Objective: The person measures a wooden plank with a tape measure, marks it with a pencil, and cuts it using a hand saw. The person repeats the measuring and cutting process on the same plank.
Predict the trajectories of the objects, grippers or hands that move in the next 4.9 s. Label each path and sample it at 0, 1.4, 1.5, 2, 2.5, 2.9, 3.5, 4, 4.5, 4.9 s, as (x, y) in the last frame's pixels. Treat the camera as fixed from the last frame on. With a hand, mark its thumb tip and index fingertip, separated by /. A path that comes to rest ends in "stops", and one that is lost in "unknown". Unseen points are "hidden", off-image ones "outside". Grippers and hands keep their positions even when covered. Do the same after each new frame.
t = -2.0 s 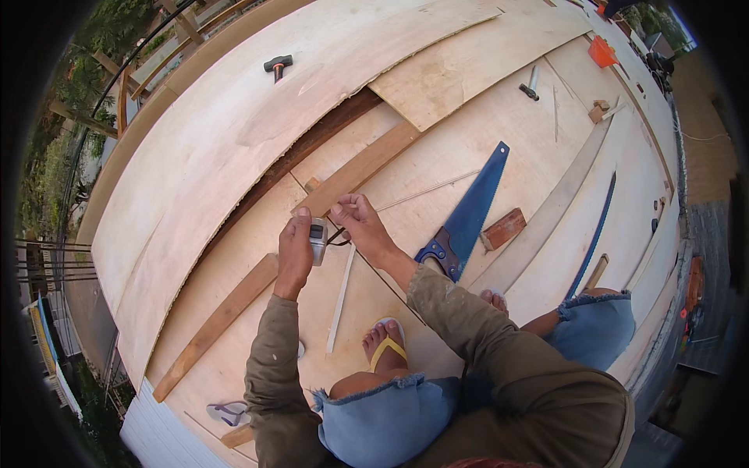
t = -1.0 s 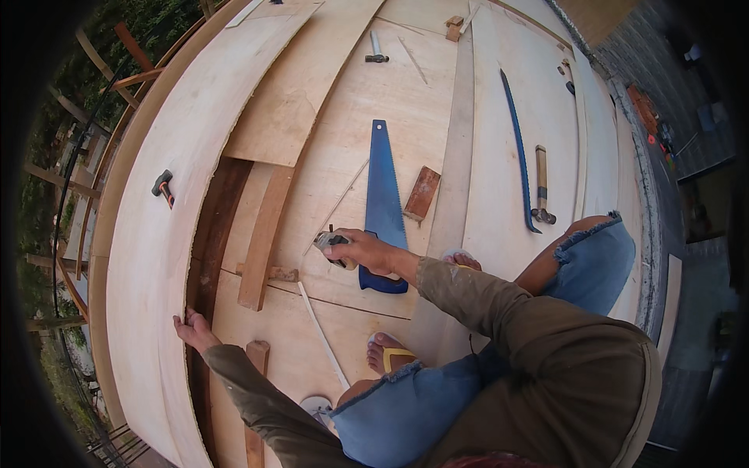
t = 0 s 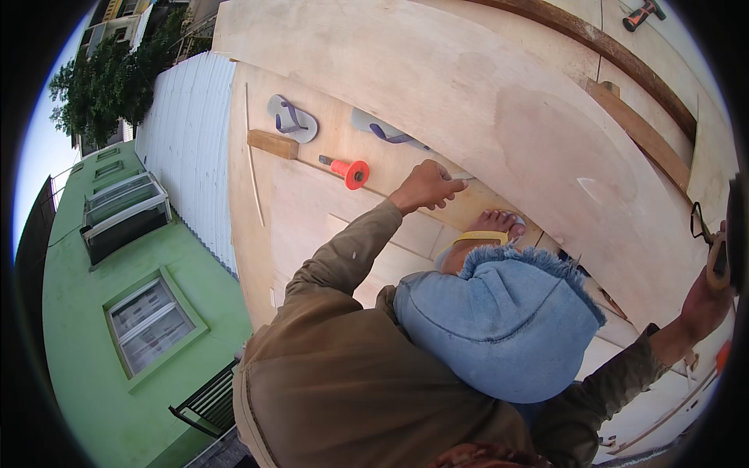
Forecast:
tape measure: hidden (454, 133) (465, 141) (595, 196) (576, 212) (570, 219) (583, 204) (587, 197) stops
long plywood plank: (515, 117) (662, 316) stops
left hand: (469, 186)/(453, 189) (462, 142)/(451, 145) (475, 152)/(461, 154) (611, 207)/(596, 207) (596, 219)/(583, 219) (588, 227)/(576, 226) (601, 211)/(590, 210) (608, 205)/(596, 203) (608, 206)/(595, 203) (612, 204)/(599, 194)

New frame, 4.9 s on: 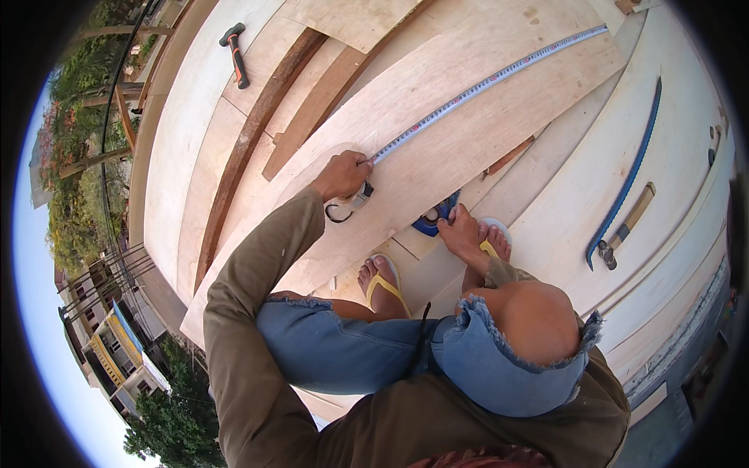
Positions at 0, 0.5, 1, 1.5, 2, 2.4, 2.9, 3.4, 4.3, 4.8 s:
tape measure: (358, 194) (365, 194) (359, 191) (340, 172) (347, 198) (396, 230) (362, 234) (356, 303) (226, 298) (208, 307)
long plywood plank: (392, 164) (392, 164) (392, 164) (392, 164) (392, 164) (392, 164) (392, 164) (325, 223) (236, 224) (242, 187)
blue hand saw: (438, 214) (446, 210) (447, 212) (449, 232) (445, 235) (448, 232) (465, 217) (467, 203) (472, 169) (583, 225)
left hand: (371, 166)/(364, 176) (377, 164)/(374, 169) (370, 162)/(368, 164) (352, 145)/(353, 150) (364, 178)/(370, 187) (409, 200)/(418, 206) (346, 200)/(342, 196) (332, 278)/(355, 277) (198, 261)/(216, 259) (184, 265)/(198, 270)
right hand: (441, 219)/(453, 219) (447, 212)/(463, 211) (447, 210)/(451, 211) (453, 233)/(458, 235) (453, 240)/(450, 238) (459, 236)/(461, 228) (473, 225)/(466, 224) (476, 227)/(471, 226) (512, 208)/(507, 210) (612, 285)/(605, 286)

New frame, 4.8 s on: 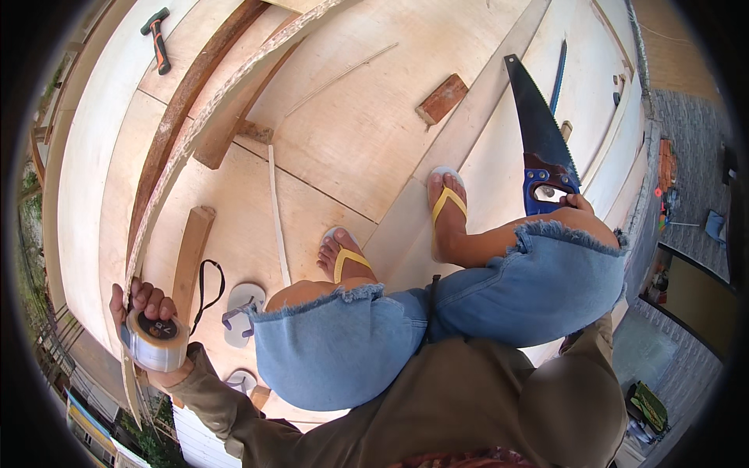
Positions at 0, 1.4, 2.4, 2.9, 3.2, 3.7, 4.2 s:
tape measure: (156, 339) (201, 282) (431, 78) (323, 52) (288, 78) (228, 115) (240, 106)
long plywood plank: (178, 158) (243, 100) (251, 85) stops
blue hand saw: (541, 140) (538, 34) (538, 27) stops
left hand: (112, 287)/(132, 286) (173, 250)/(198, 239) (460, 43)/(409, 48) (298, 74)/(284, 98) (257, 87)/(251, 117) (235, 71)/(222, 100) (244, 68)/(229, 93)
right hand: (570, 194)/(563, 198) (564, 83)/(559, 86) (443, 58)/(428, 59) outside outside outside (515, 135)/(518, 125)

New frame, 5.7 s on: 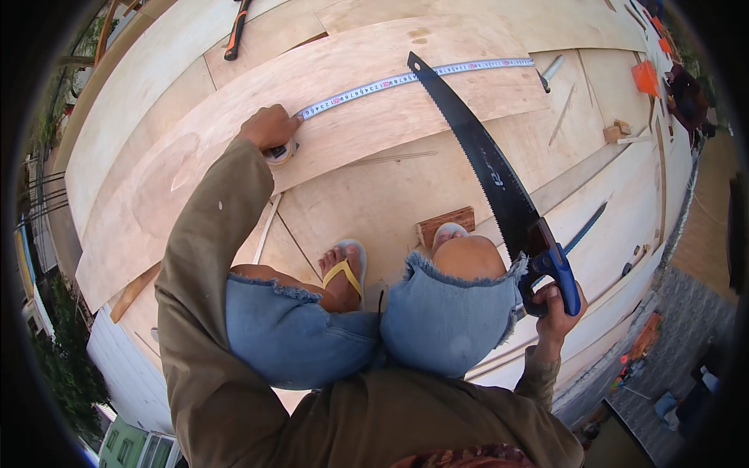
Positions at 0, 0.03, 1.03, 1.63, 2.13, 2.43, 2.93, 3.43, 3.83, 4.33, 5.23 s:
tape measure: (280, 150) (280, 151) (302, 185) (285, 202) (285, 200) (291, 202) stops
blue hand saw: (497, 187) (498, 187) (539, 205) (549, 214) (538, 224) (522, 238) (513, 239) (510, 239) (504, 237) stops
left hand: (301, 118)/(280, 129) (302, 118)/(280, 129) (336, 152)/(313, 173) (318, 169)/(296, 190) (317, 169)/(293, 186) (318, 170)/(295, 185) (322, 171)/(300, 183) stops
right hand: (553, 286)/(552, 281) (552, 288)/(552, 283) (568, 317)/(567, 308) (575, 329)/(573, 320) (576, 337)/(576, 327) (568, 346)/(567, 340) (561, 350)/(561, 343) (558, 348)/(559, 343) (550, 347)/(549, 343) (545, 350)/(545, 348) (540, 345)/(540, 343)

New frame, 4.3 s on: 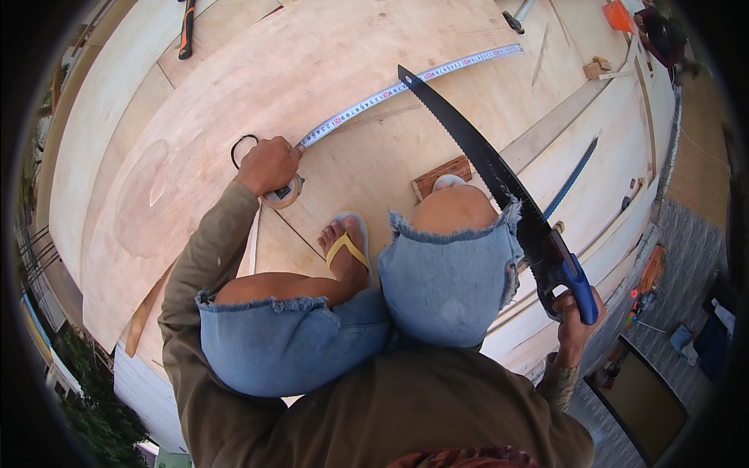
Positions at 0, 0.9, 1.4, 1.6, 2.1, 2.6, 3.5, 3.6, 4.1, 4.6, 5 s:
tape measure: (282, 191) (281, 190) (279, 190) (277, 182) (235, 102) (221, 103) (233, 81) stops
blue hand saw: (502, 190) (503, 187) (510, 186) (547, 148) (586, 136) (573, 129) (489, 67) (475, 63) (462, 62) (458, 65) (456, 64)
left hand: (302, 149)/(283, 166) (301, 149)/(283, 165) (300, 147)/(280, 167) (301, 136)/(283, 160) (258, 63)/(242, 88) (243, 70)/(228, 93) (242, 52)/(225, 65) stops
right hand: (569, 299)/(568, 297) (562, 295)/(562, 292) (573, 288)/(570, 284) (596, 281)/(588, 276) (609, 259)/(601, 249) (606, 247)/(599, 236) (562, 155)/(556, 146) (551, 147)/(544, 139) (537, 143)/(531, 139) (532, 146)/(528, 140) (527, 144)/(525, 136)

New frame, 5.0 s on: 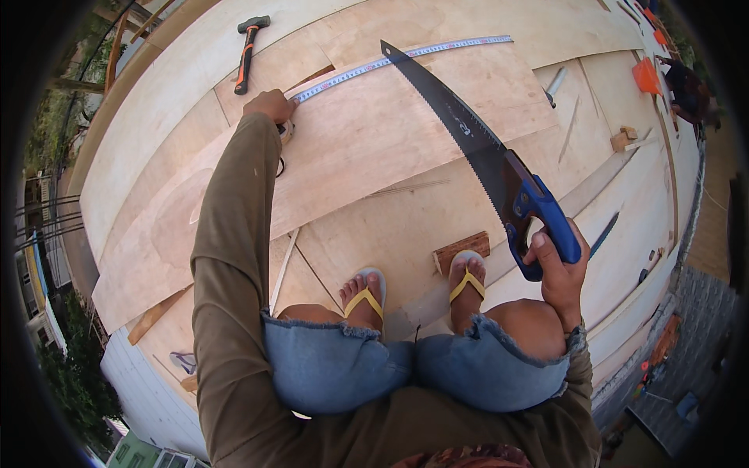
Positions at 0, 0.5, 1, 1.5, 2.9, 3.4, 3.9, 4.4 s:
tape measure: (286, 130) (288, 140) (293, 146) (290, 149) (349, 249) (344, 254) stops
blue hand saw: (482, 152) (484, 150) (475, 147) (487, 148) (512, 156) (435, 173) (398, 174) (387, 174)
left hand: (297, 102)/(280, 110) (302, 109)/(284, 118) (305, 116)/(290, 119) (304, 116)/(288, 122) (357, 253)/(356, 232) (357, 107)/(348, 107) (359, 123)/(350, 114) (365, 141)/(344, 104)
right hand: (536, 232)/(536, 223) (541, 222)/(539, 211) (537, 214)/(535, 206) (557, 218)/(547, 205) (564, 211)/(549, 202) (490, 207)/(480, 213) (443, 247)/(433, 235) (434, 249)/(424, 238)

